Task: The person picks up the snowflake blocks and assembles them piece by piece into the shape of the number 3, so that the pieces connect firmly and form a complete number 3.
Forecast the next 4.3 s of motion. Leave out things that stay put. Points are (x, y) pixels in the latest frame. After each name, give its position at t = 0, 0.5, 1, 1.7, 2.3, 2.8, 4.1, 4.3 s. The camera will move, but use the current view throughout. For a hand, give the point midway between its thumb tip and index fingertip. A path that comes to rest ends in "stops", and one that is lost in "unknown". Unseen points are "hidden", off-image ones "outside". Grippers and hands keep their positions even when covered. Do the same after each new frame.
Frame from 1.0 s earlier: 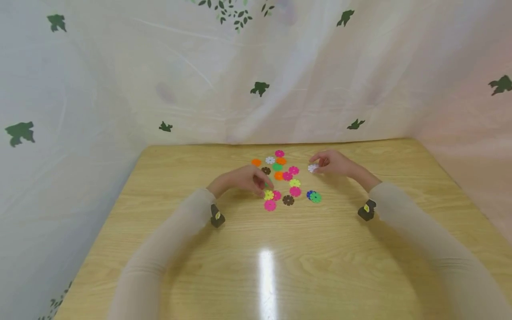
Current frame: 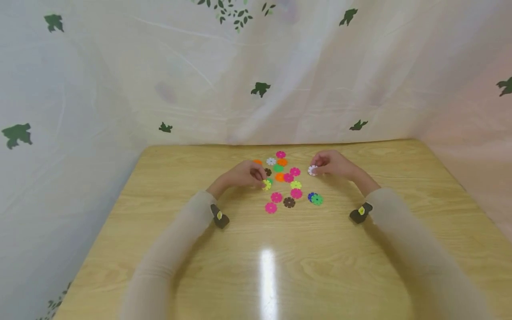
yellow snowflake block: (266, 185) (272, 169) (275, 157) (277, 152) stops
white snowflake block: (312, 171) (305, 161) (295, 152) (291, 154) (290, 153) stops
left hand: (265, 184) (271, 169) (273, 156) (275, 151) (280, 151) stops
right hand: (312, 169) (304, 159) (295, 151) (292, 153) (290, 152) (289, 152) stops

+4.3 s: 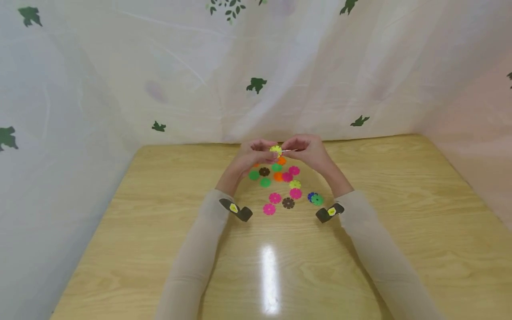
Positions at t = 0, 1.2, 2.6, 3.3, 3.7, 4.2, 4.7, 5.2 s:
green snowflake block: (318, 200) (313, 199) (304, 161) (291, 146) (289, 149) stops
right hand: (284, 150) (309, 199) (302, 158) (294, 145) (292, 146) stops

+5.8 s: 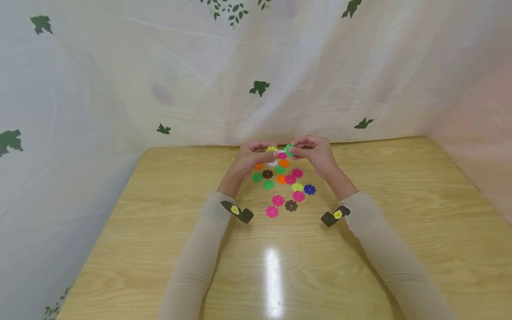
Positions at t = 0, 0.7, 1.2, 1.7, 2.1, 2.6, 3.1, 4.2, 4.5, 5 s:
yellow snowflake block: (272, 150) (271, 154) (272, 169) (273, 169) (275, 170) (276, 170) (274, 168) (274, 166) stops
white snowflake block: (280, 151) (279, 155) (278, 162) (277, 162) (279, 162) (280, 162) (279, 161) stops
blue snowflake block: (310, 189) (310, 189) (310, 189) (310, 189) (310, 190) (310, 189) (307, 181) (292, 149) stops
right hand: (292, 147) (289, 150) (287, 152) (302, 172) (309, 186) (310, 188) (305, 178) (293, 148) (293, 148) (288, 149)

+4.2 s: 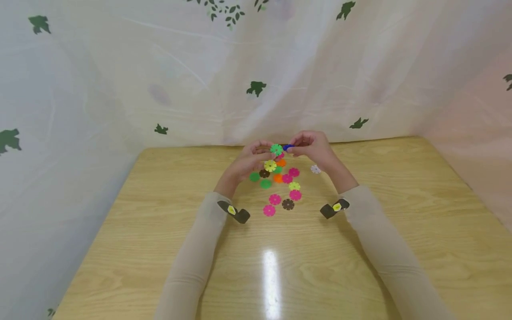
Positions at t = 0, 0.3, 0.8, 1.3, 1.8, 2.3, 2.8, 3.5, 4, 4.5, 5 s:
yellow snowflake block: (270, 165) (270, 166) (267, 165) (263, 166) (262, 167) (260, 167) (259, 167) (259, 167) (257, 166) stops
white snowflake block: (274, 158) (274, 159) (272, 160) (269, 161) (268, 161) (266, 161) (266, 162) (266, 163) (265, 162) stops
green snowflake block: (277, 149) (277, 150) (276, 150) (272, 150) (272, 151) (270, 152) (270, 152) (271, 153) (269, 150) stops
blue snowflake block: (289, 148) (288, 148) (285, 149) (282, 150) (281, 151) (279, 153) (278, 155) (277, 155) (277, 153) (274, 151) (274, 150)
right hand: (290, 147) (289, 147) (285, 149) (282, 150) (282, 151) (280, 153) (279, 155) (278, 155) (278, 152) (290, 172) (294, 192)

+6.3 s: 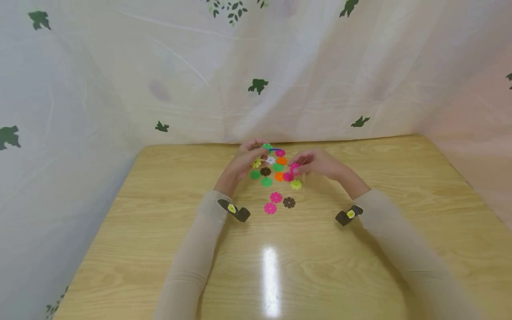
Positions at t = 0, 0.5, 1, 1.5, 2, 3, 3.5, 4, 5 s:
yellow snowflake block: (257, 163) (256, 163) (258, 164) (258, 164) (258, 164) (257, 164) (258, 163) (259, 163) (265, 173)
green snowflake block: (267, 147) (267, 147) (269, 148) (269, 147) (268, 147) (268, 147) (268, 147) (268, 146) (270, 160)
pink snowflake block: (294, 167) (291, 151) (288, 149) stops
right hand: (293, 169) (291, 149) (291, 149) (290, 149) stops

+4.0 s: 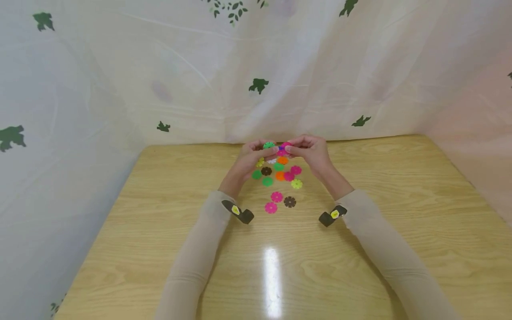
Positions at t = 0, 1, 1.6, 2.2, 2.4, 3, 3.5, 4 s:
yellow snowflake block: (260, 163) (265, 173) (263, 172) stops
green snowflake block: (269, 146) (270, 160) (266, 154) stops
brown snowflake block: (290, 202) (290, 202) (290, 202) (290, 202) (289, 202) (290, 197) (289, 177) (287, 147)
right hand: (287, 146) (287, 146) (288, 174) (288, 196) (289, 200) (291, 199) (287, 176) (288, 147)

